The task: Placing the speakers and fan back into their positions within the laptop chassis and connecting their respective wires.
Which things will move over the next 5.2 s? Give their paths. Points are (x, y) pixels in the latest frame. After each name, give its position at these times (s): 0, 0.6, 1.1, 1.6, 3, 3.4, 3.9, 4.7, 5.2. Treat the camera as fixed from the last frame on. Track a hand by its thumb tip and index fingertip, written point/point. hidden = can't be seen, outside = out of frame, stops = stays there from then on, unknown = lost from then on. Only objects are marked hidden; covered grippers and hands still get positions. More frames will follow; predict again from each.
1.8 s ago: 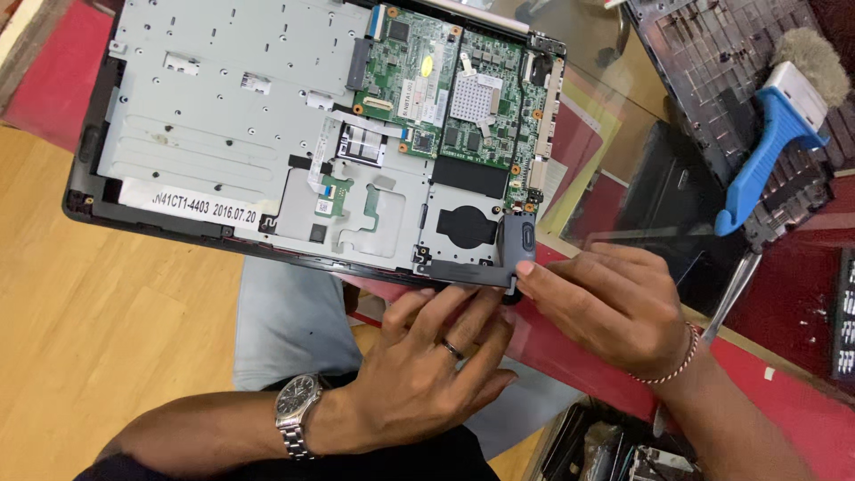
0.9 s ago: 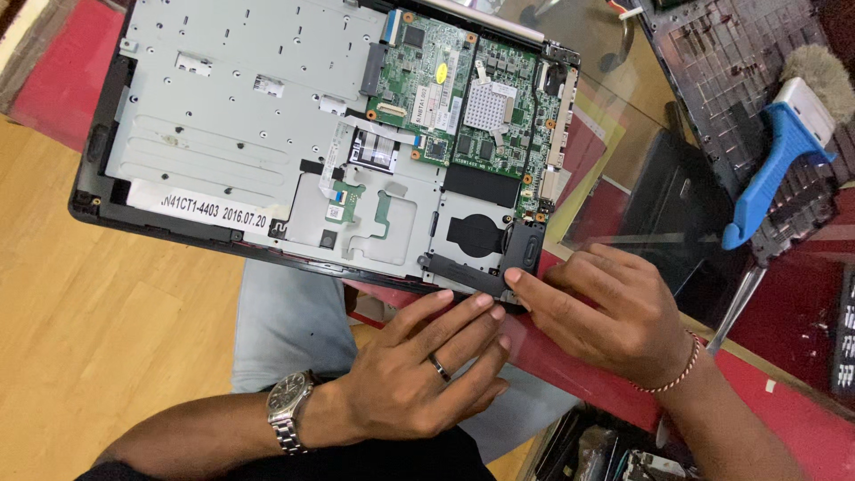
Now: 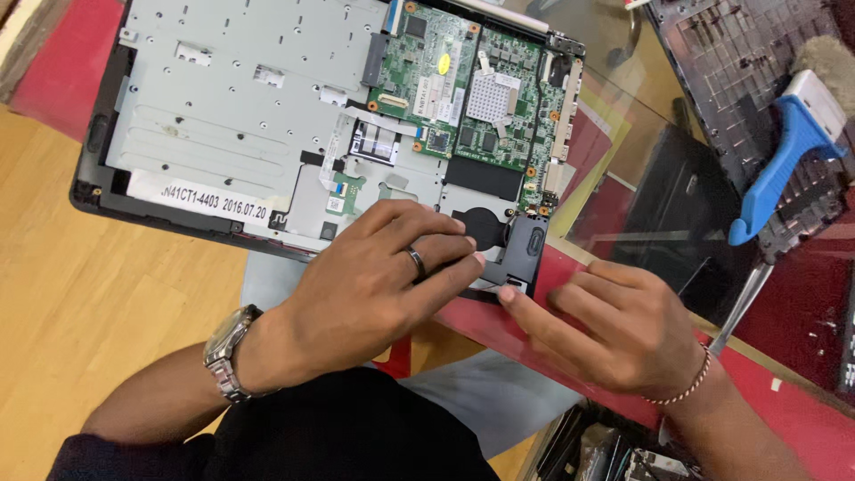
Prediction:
black L-shaped laptop speaker: (521, 254) (521, 253) (522, 255) (526, 258) (525, 237) (526, 229) (512, 253) stops
left hand: (460, 269)/(475, 257) (461, 273)/(478, 265) (453, 276)/(472, 267) (462, 289)/(481, 276) (465, 256)/(485, 241) (461, 247)/(487, 230) (448, 268)/(464, 256) (467, 298)/(469, 285) (490, 303)/(490, 293)
right hand: (522, 316)/(506, 289) (504, 321)/(504, 285) (514, 308)/(516, 296) (510, 309)/(524, 300) (542, 273)/(508, 258) (548, 270)/(524, 259) (560, 265)/(538, 266) (554, 286)/(534, 278) (534, 302)/(526, 282)

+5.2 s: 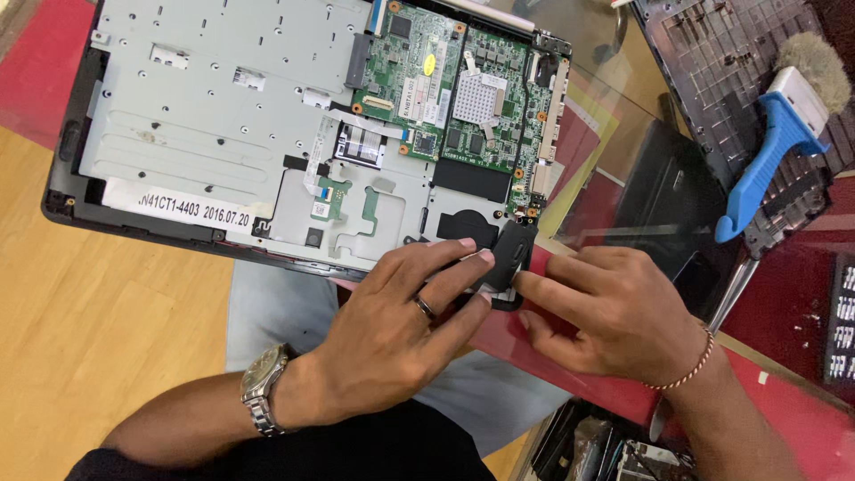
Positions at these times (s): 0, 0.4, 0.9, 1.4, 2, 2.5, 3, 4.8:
left hand: (482, 307)/(481, 297) (486, 300)/(489, 292) (495, 299)/(490, 293) (495, 298)/(492, 293) (485, 316)/(486, 269) (446, 293)/(449, 279) (474, 302)/(462, 289) (88, 234)/(26, 197)
right hand: (526, 304)/(518, 284) (506, 319)/(522, 287) (503, 317)/(518, 286) (505, 311)/(513, 293) (506, 313)/(517, 294) (503, 317)/(512, 289) (505, 312)/(515, 289) (610, 207)/(620, 200)

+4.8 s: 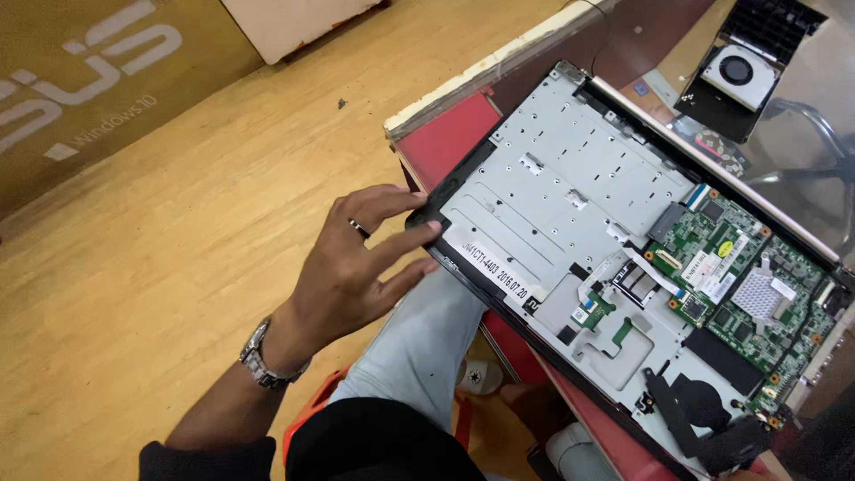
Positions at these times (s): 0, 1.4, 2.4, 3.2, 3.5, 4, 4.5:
black L-shaped laptop speaker: (731, 448) (731, 448) (717, 447) (724, 448) (709, 439) (758, 424) (757, 425)
left hand: (437, 261)/(436, 229) (541, 381)/(564, 354) outside/(714, 471) (729, 478)/(756, 459) (652, 424)/(733, 440) (747, 427)/(796, 435) (716, 410)/(781, 425)
right hand: (793, 440)/(810, 440) outside outside outside/(802, 459) (802, 480)/(780, 445) outside outside

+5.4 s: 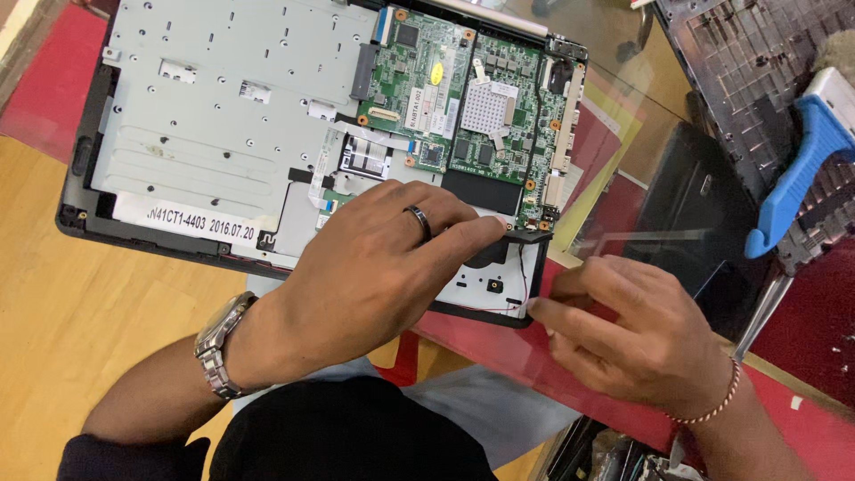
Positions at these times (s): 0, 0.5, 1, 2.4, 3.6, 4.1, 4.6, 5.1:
black L-shaped laptop speaker: (521, 238) (515, 251) (520, 250) (555, 271) (550, 274) (545, 276) stops
left hand: (460, 239)/(499, 222) (444, 239)/(473, 229) (451, 236)/(473, 229) (449, 264)/(451, 262) (460, 261)/(475, 275) (454, 271)/(478, 290) (467, 309)/(509, 297) (454, 290)/(514, 266)
right hand: (554, 313)/(535, 309) (519, 310)/(516, 282) (492, 284)/(508, 275) (571, 298)/(562, 295) (544, 315)/(535, 305) (538, 317)/(524, 308) (523, 351)/(520, 318) (518, 333)/(511, 304)

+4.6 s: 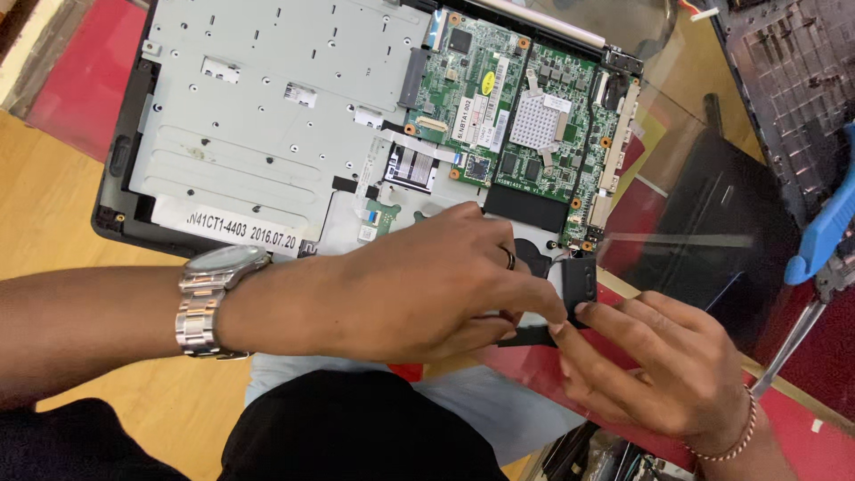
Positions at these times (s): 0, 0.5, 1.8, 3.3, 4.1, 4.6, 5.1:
black L-shaped laptop speaker: (577, 291) (577, 288) (559, 283) (568, 291) (570, 284) stops
left hand: (513, 329)/(557, 320) (505, 311)/(570, 291) (472, 282)/(494, 290) (482, 304)/(528, 285) (493, 331)/(533, 300) (500, 331)/(544, 290) (498, 316)/(544, 286)
right hand: (563, 371)/(559, 336) (558, 351)/(552, 321) (517, 336)/(532, 313) (575, 331)/(575, 308) (576, 338)/(578, 314) (575, 344)/(576, 311) (571, 341)/(584, 311)

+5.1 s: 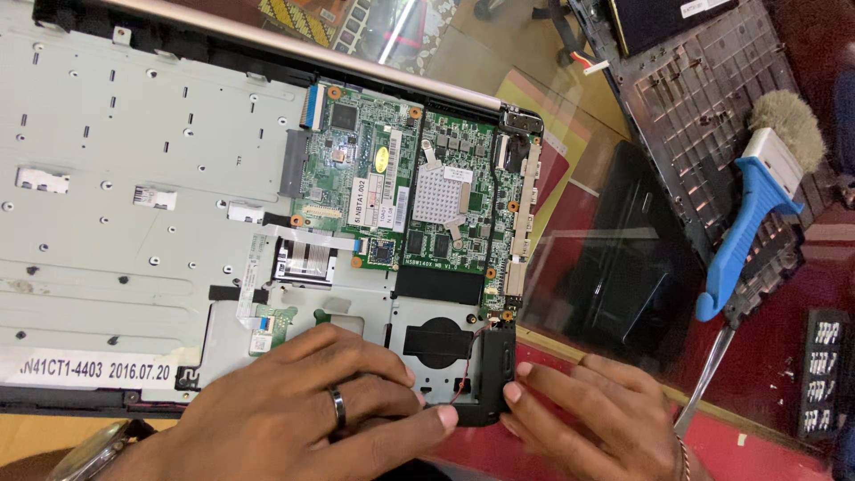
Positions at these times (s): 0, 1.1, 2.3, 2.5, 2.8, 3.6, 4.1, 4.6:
left hand: (412, 445)/(458, 406) (413, 461)/(448, 411) (403, 446)/(452, 413) (403, 450)/(450, 408) (397, 439)/(449, 408) (402, 448)/(441, 403) outside/(399, 421) (307, 291)/(334, 199)
right hand: (504, 420)/(513, 392) (518, 419)/(514, 391) (495, 404)/(512, 349) (497, 404)/(511, 350) (494, 399)/(510, 344) (492, 399)/(509, 297) (520, 392)/(522, 311) (516, 382)/(521, 313)

